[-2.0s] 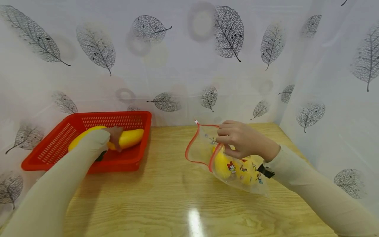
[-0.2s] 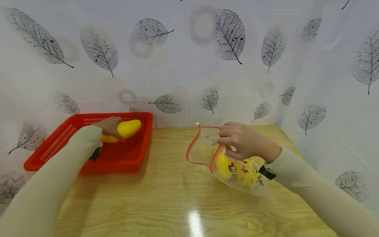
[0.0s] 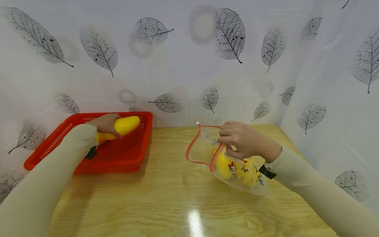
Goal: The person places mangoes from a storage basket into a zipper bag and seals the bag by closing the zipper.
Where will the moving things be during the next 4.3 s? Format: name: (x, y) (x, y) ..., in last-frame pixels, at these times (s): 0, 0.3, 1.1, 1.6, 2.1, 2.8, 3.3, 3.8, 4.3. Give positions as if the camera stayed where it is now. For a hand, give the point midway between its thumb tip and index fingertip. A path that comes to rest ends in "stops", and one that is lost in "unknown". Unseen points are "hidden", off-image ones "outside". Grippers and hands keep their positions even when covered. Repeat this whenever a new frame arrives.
yellow mango: (121, 127) (119, 125) (128, 124) (140, 124) (152, 128) (167, 136) (177, 139) (182, 141) (188, 144)
left hand: (122, 129) (119, 127) (128, 126) (137, 126) (149, 130) (163, 137) (172, 140) (177, 142) (183, 143)

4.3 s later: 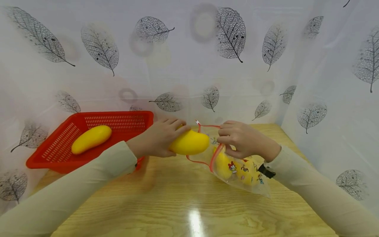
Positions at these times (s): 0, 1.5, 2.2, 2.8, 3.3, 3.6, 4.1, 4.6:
yellow mango: (188, 143) (202, 152) (202, 159) (202, 163) (199, 161) stops
left hand: (183, 142) (200, 151) (199, 160) (198, 164) (196, 161) (197, 157) (189, 136) (194, 137)

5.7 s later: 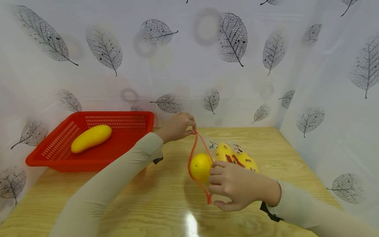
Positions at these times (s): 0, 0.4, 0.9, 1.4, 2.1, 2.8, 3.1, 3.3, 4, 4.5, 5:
yellow mango: (202, 168) (214, 162) (235, 129) (233, 135) (224, 146) hidden hidden hidden hidden hidden hidden
clear zipper bag with red zip and cartoon prints: (223, 165) (222, 160) (234, 133) (229, 133) (217, 145) (214, 149) (217, 157) (219, 164) (218, 168) stops
left hand: (195, 133) (197, 129) (204, 96) (203, 101) (188, 117) (198, 116) (205, 119) (208, 121) (191, 128) (164, 134) (137, 129)
right hand: (213, 198) (226, 179) (271, 116) (267, 122) (238, 161) (213, 136) (212, 146) (213, 152) (217, 161) (215, 160) (213, 161)

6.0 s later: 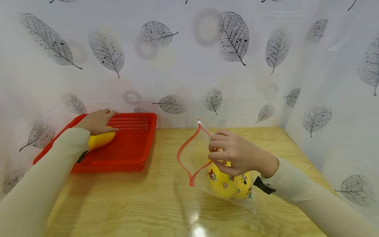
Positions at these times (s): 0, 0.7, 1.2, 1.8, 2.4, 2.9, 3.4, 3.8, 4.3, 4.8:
yellow mango: (98, 139) (98, 140) (99, 139) (100, 139) (102, 136) (103, 137) (109, 136) (114, 138) stops
left hand: (119, 123) (109, 124) (110, 125) (105, 130) (103, 133) (104, 136) (110, 136) (116, 137) stops

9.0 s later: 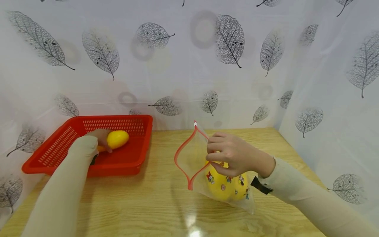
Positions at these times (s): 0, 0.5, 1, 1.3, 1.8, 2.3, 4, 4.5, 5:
yellow mango: (113, 141) (113, 140) (113, 135) (113, 128) (112, 122) (116, 121) (136, 130) (142, 134) (148, 136)
left hand: (112, 143) (110, 143) (111, 136) (113, 132) (112, 124) (115, 123) (133, 132) (138, 136) (144, 138)

